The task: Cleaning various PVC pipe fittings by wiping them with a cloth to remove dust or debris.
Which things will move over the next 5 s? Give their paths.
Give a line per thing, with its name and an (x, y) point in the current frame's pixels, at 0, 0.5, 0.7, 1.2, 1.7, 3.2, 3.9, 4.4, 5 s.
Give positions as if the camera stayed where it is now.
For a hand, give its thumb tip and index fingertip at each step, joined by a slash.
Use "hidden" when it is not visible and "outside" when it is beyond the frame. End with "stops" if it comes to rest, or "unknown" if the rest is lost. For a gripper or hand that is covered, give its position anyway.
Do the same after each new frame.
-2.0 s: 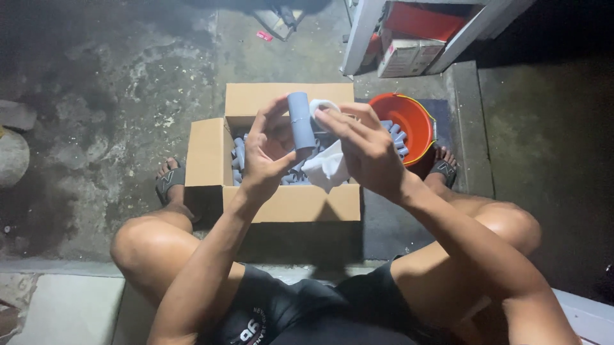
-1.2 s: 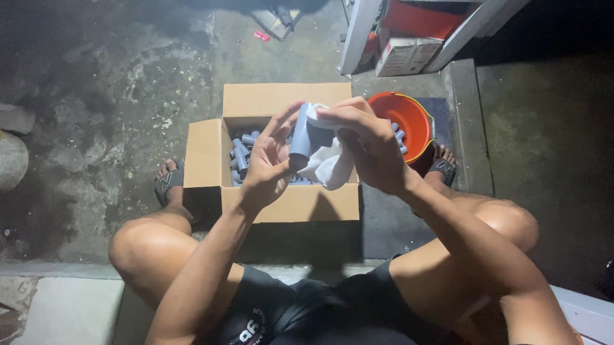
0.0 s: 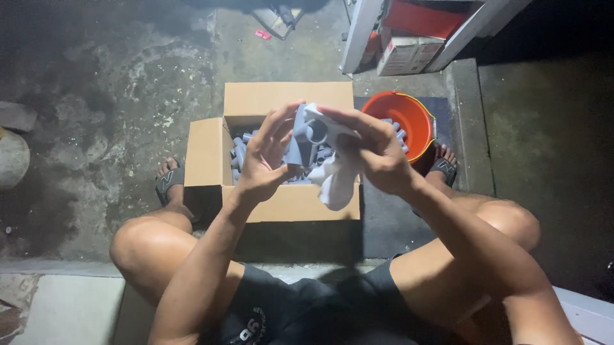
gray PVC tee fitting: (304, 136) (308, 139) (298, 127) (290, 125) (305, 127) (300, 134) (303, 137) (317, 137) (291, 116)
white cloth: (337, 163) (335, 146) (330, 139) (310, 166) (322, 176) (338, 141) (336, 165) (327, 183) (315, 176)
left hand: (308, 169)/(296, 101) (301, 168)/(306, 108) (299, 164)/(295, 102) (305, 160)/(287, 103) (318, 156)/(298, 110) (320, 156)/(284, 111) (319, 164)/(296, 109) (311, 156)/(325, 143) (308, 139)/(279, 99)
right hand: (341, 139)/(317, 107) (347, 124)/(316, 103) (343, 130)/(317, 107) (330, 151)/(300, 140) (332, 154)/(296, 155) (334, 134)/(307, 131) (343, 131)/(307, 120) (336, 139)/(304, 122) (325, 154)/(308, 124)

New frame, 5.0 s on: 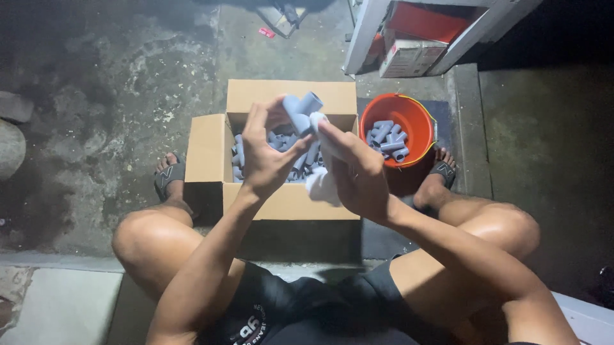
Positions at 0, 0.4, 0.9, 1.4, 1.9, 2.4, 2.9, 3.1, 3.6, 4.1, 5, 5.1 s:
gray PVC tee fitting: (300, 113) (314, 143) (309, 119) (305, 115) (305, 112) (310, 112) (308, 122) (310, 121) (315, 130) (297, 116) (307, 125) (311, 127)
white cloth: (323, 172) (339, 166) (344, 177) (349, 129) (339, 137) (321, 149) (333, 114) (323, 145) (337, 141) (349, 128) (329, 147) (327, 151)
left hand: (317, 136)/(288, 95) (329, 157)/(317, 122) (323, 146)/(298, 102) (324, 147)/(291, 85) (307, 134)/(292, 88) (304, 142)/(303, 98) (307, 144)/(304, 96) (302, 137)/(307, 108) (306, 142)/(315, 118) (299, 134)/(297, 107) (299, 137)/(314, 114) (304, 139)/(319, 117)
right hand: (334, 152)/(319, 121) (338, 138)/(313, 128) (359, 138)/(344, 113) (333, 139)/(344, 99) (349, 120)/(343, 96) (325, 148)/(305, 147) (346, 122)/(325, 116) (330, 143)/(319, 145) (349, 121)/(328, 110) (373, 100)/(362, 80) (333, 122)/(333, 113) (335, 124)/(337, 119)

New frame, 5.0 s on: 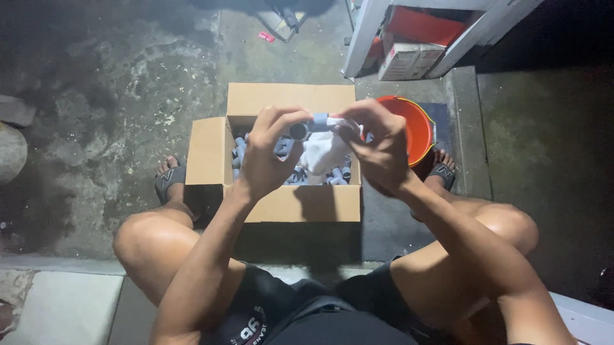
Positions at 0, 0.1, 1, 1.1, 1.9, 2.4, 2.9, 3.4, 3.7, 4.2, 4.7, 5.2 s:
white cloth: (328, 149) (327, 152) (329, 150) (328, 148) (339, 153) (337, 150) (334, 146) (334, 131) (333, 157) (349, 122) (327, 160) (347, 153)
left hand: (299, 139)/(313, 116) (303, 141)/(319, 119) (300, 137)/(307, 113) (299, 134)/(304, 106) (304, 135)/(308, 111) (312, 133)/(307, 104) (313, 134)/(308, 107) (308, 133)/(321, 129) (311, 138)/(316, 118) (299, 122)/(294, 100) (308, 132)/(304, 106) (321, 146)/(312, 109)
right hand: (333, 124)/(332, 115) (334, 125)/(336, 121) (332, 131)/(325, 112) (328, 139)/(320, 115) (339, 121)/(329, 118) (336, 119)/(332, 114) (333, 123)/(333, 107) (334, 132)/(326, 136) (331, 136)/(328, 129) (335, 127)/(322, 125) (344, 116)/(332, 110) (339, 122)/(332, 121)

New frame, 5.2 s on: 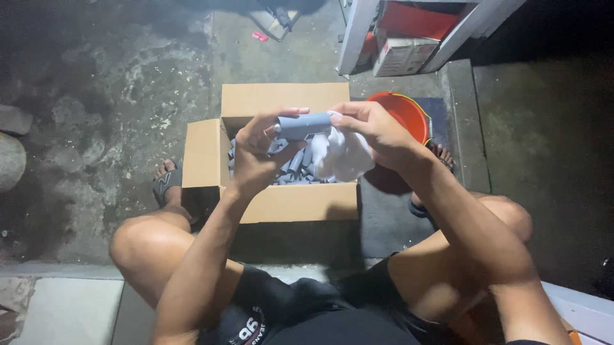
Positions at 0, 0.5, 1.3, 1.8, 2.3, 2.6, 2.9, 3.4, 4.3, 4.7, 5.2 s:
gray PVC tee fitting: (303, 125) (260, 116) (287, 130) (296, 134) (290, 133) (297, 134) (293, 134) (293, 134) (294, 126) stops
white cloth: (340, 151) (352, 111) (332, 132) (342, 130) (332, 145) (340, 139) (334, 143) (333, 154) (326, 138) (323, 151) (324, 140)
left hand: (312, 145)/(301, 109) (267, 128)/(267, 95) (294, 137)/(298, 107) (301, 143)/(305, 112) (297, 139)/(299, 109) (305, 142)/(308, 112) (301, 140)/(303, 111) (301, 140)/(304, 113) (301, 133)/(300, 111) stops
right hand: (331, 120)/(323, 120) (350, 93)/(346, 76) (330, 122)/(318, 97) (335, 110)/(335, 95) (315, 126)/(314, 114) (325, 122)/(325, 111) (323, 134)/(318, 117) (323, 128)/(312, 121) (325, 128)/(323, 109) (308, 153)/(308, 116) (318, 129)/(317, 121)

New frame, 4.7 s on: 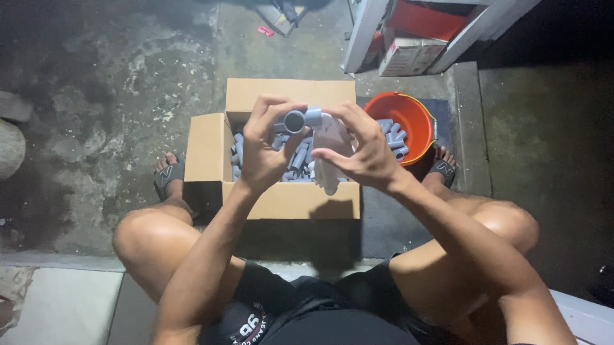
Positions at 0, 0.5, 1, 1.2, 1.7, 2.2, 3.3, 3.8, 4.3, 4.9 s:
gray PVC tee fitting: (298, 121) (301, 122) (309, 130) (301, 124) (296, 120) (295, 121) (299, 122) (299, 122) (300, 123) (294, 120)
left hand: (309, 127)/(306, 106) (308, 129)/(308, 107) (317, 138)/(320, 117) (313, 132)/(312, 111) (310, 127)/(306, 107) (309, 131)/(307, 110) (309, 129)/(310, 109) (306, 128)/(308, 106) (308, 129)/(310, 108) (307, 127)/(301, 104)
right hand: (315, 150)/(316, 113) (327, 126)/(326, 117) (336, 113)/(347, 110) (338, 114)/(336, 118) (328, 126)/(334, 96) (313, 144)/(323, 115) (332, 123)/(333, 104) (324, 125)/(332, 98) (327, 124)/(323, 114) (319, 131)/(320, 113)

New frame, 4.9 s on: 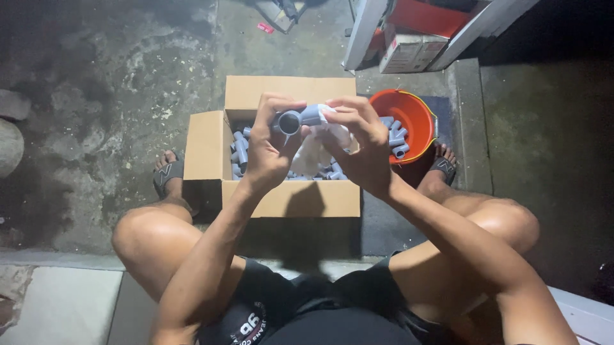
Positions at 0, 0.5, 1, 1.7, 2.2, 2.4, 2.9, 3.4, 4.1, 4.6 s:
gray PVC tee fitting: (296, 120) (311, 123) (311, 125) (301, 110) (304, 113) (308, 116) (307, 112) (314, 115) (230, 77) (269, 104)
white cloth: (321, 144) (347, 152) (337, 140) (342, 125) (328, 153) (334, 130) (342, 152) (347, 129) (367, 92) (331, 126)
left hand: (308, 126)/(302, 103) (333, 148)/(323, 108) (313, 133)/(321, 113) (309, 124)/(296, 100) (310, 125)/(296, 100) (312, 126)/(298, 105) (304, 126)/(291, 86) (315, 139)/(300, 96) (239, 89)/(216, 76) (285, 115)/(277, 97)
right hand: (321, 130)/(322, 113) (344, 126)/(333, 108) (340, 132)/(328, 115) (334, 123)/(328, 114) (328, 137)/(323, 100) (330, 118)/(326, 95) (332, 121)/(337, 99) (345, 113)/(341, 104) (374, 77)/(381, 65) (355, 94)/(359, 98)

